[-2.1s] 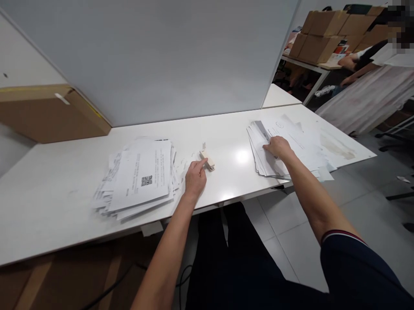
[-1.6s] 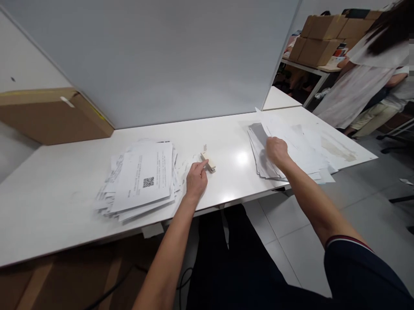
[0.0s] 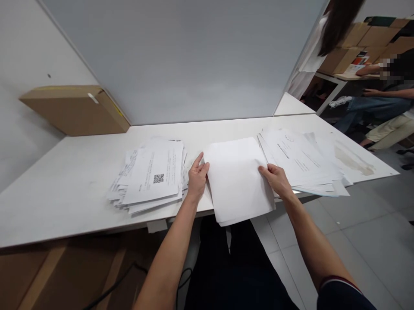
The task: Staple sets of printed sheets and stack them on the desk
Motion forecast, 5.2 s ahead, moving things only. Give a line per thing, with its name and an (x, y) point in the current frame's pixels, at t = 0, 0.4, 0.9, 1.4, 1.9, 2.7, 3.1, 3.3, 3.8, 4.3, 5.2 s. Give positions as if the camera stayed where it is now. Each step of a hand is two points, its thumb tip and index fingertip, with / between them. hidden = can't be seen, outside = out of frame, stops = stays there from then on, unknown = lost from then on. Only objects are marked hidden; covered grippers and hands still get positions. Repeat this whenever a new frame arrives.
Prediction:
blank white sheet set: (238, 179) (240, 179) (245, 179) (247, 175) (245, 171) (236, 181) (258, 177) (256, 183) (246, 162) (242, 160) (237, 157)
left hand: (210, 163)/(203, 153) (211, 164)/(203, 157) (213, 167)/(205, 156) (208, 165)/(201, 158) (206, 163)/(203, 166) (210, 164)/(204, 162) (214, 168)/(211, 159) (222, 176)/(221, 167) (212, 166)/(212, 166) (214, 167)/(212, 165) (208, 171)/(207, 169)
right hand: (260, 167)/(270, 176) (259, 164)/(275, 174) (274, 150)/(275, 160) (285, 155)/(288, 147) (290, 157)/(293, 159) (260, 173)/(258, 168) (271, 166)/(272, 169) (261, 164)/(264, 168) (294, 158)/(288, 148) (276, 150)/(275, 149) (271, 161)/(268, 155)

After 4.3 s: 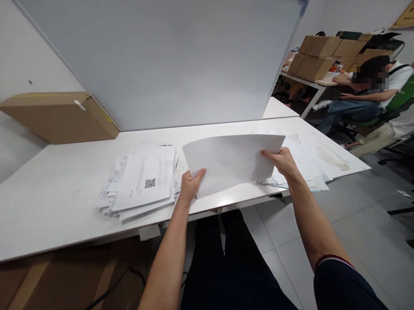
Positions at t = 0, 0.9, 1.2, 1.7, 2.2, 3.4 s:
blank white sheet set: (232, 162) (227, 159) (225, 159) (231, 159) (250, 175) (265, 193)
left hand: (205, 170)/(203, 168) (200, 174)/(198, 172) (199, 171)/(198, 169) (201, 172)/(200, 170) (207, 175)/(204, 180) (202, 176)/(214, 167)
right hand: (261, 151)/(262, 150) (258, 161)/(256, 156) (254, 167)/(253, 163) (257, 175)/(256, 169) (267, 202)/(265, 204) (275, 218)/(272, 213)

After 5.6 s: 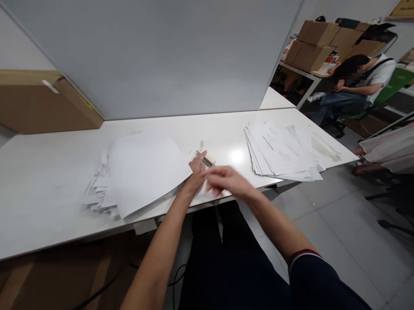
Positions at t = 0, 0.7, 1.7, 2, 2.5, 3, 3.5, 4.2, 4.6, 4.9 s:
printed sheet set with round logo: (275, 148) (277, 148) (268, 144) (257, 174) (247, 202) (256, 225) (247, 182) (234, 141) (229, 137) (222, 132)
left hand: (204, 165)/(206, 152) (200, 164)/(189, 148) (214, 171)/(216, 165) (225, 186)/(220, 176) (226, 217)/(218, 202) (224, 211)/(226, 207) (205, 191)/(205, 191) (183, 154)/(186, 157) (190, 156)/(189, 155) (187, 159)/(179, 152)
right hand: (209, 176)/(202, 175) (303, 154)/(305, 153) (286, 155)/(297, 159) (280, 191)/(279, 198) (270, 201)/(265, 199) (280, 223)/(275, 223) (273, 195)/(269, 190) (247, 159)/(243, 153) (244, 161)/(239, 155) (255, 160)/(250, 161)

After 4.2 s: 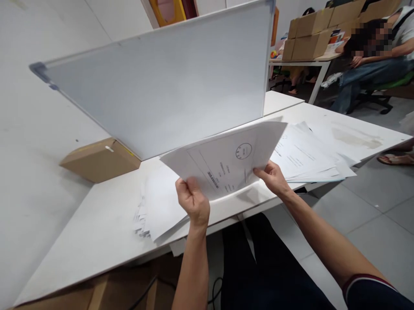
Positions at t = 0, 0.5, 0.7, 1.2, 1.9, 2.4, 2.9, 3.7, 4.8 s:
printed sheet set with round logo: (225, 162) (222, 157) (214, 156) (249, 176) (253, 182) (274, 216) (282, 198) (278, 192) (164, 184)
left hand: (191, 180)/(195, 180) (198, 179)/(199, 177) (197, 182)/(191, 176) (213, 189)/(205, 181) (216, 192)/(218, 187) (227, 198)/(229, 200) (219, 186)/(221, 176) (219, 190)/(225, 176) unknown
right hand: (253, 169)/(249, 164) (252, 171)/(247, 167) (261, 169)/(258, 170) (293, 156)/(286, 160) unknown

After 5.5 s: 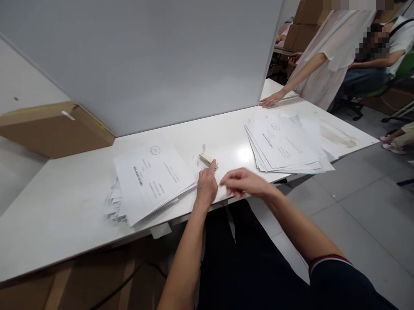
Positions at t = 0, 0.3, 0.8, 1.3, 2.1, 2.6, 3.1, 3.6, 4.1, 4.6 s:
printed sheet set with round logo: (280, 142) (282, 140) (285, 137) (246, 169) (243, 208) (241, 210) (235, 163) (228, 145) (224, 148) (239, 171)
left hand: (215, 174)/(214, 161) (213, 173)/(214, 160) (213, 173)/(213, 161) (229, 179)/(231, 175) (211, 196)/(217, 194) (217, 198)/(217, 197) (206, 183)/(206, 184) (201, 161)/(197, 155) (187, 161)/(176, 151) (208, 186)/(206, 182)
right hand: (223, 182)/(221, 186) (268, 158)/(273, 156) (278, 153)/(277, 157) (247, 200)/(252, 206) (270, 196)/(269, 205) (266, 193)/(265, 203) (271, 174)/(267, 173) (258, 152)/(251, 148) (269, 142)/(264, 144) (266, 151)/(270, 156)

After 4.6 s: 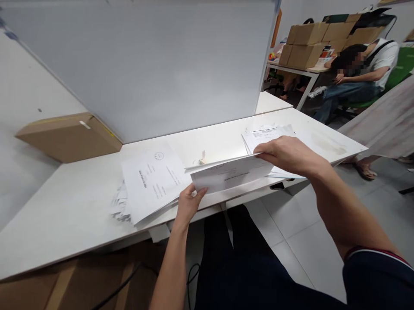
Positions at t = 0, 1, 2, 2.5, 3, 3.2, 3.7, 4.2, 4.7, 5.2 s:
printed sheet set with round logo: (233, 173) (259, 197) (256, 189) (188, 159) (157, 183) stops
sheet with printed header: (268, 134) (268, 134) (268, 134) (268, 134) (268, 134) (268, 134) (277, 148) (261, 159) (240, 181) (240, 184)
sheet with printed table: hidden hidden hidden hidden hidden hidden hidden (278, 144) (274, 148) (265, 146)
left hand: (207, 188)/(205, 185) (212, 181)/(212, 176) (206, 181)/(214, 169) unknown
right hand: (257, 156)/(261, 160) (274, 182)/(277, 188) (271, 182)/(273, 188) (221, 152)/(221, 157) (175, 163)/(178, 158) (206, 155)/(206, 154) (266, 163)/(267, 161) (252, 184)/(247, 185) (267, 162)/(273, 161) (258, 161)/(260, 165)

